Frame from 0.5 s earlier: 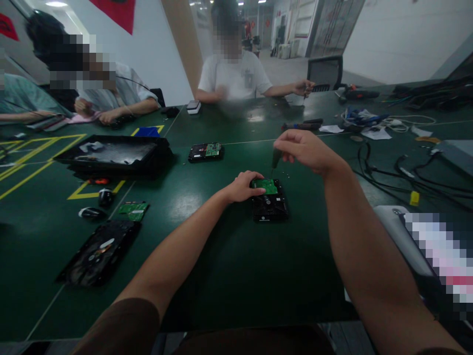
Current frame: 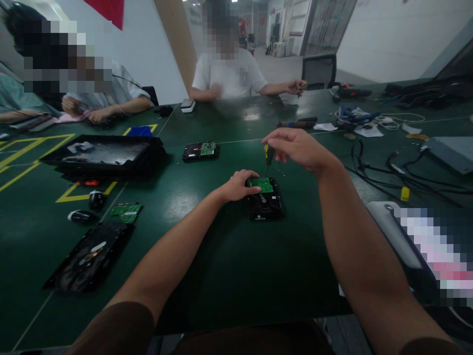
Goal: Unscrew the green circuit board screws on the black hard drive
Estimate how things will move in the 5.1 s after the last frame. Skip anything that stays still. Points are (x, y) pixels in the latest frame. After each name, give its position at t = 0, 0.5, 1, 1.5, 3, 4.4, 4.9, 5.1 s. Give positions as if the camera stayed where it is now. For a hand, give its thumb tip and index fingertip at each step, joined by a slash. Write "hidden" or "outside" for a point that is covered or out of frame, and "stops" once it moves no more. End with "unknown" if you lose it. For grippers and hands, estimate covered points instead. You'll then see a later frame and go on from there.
right hand: (265, 142)/(266, 145) (267, 140)/(265, 144) (267, 139)/(269, 144) (269, 140)/(274, 143) (267, 138)/(272, 140) (268, 148)/(269, 139) stops

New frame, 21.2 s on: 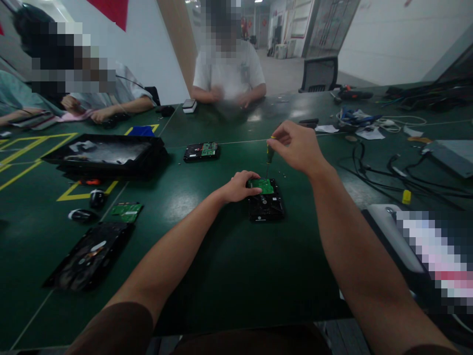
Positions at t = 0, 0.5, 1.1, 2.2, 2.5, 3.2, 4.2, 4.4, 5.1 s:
right hand: (269, 144)/(271, 137) (270, 143)/(271, 139) (273, 144)/(275, 139) (271, 147)/(274, 144) (274, 145)/(276, 144) (271, 143)/(273, 142) (269, 145)/(269, 145) stops

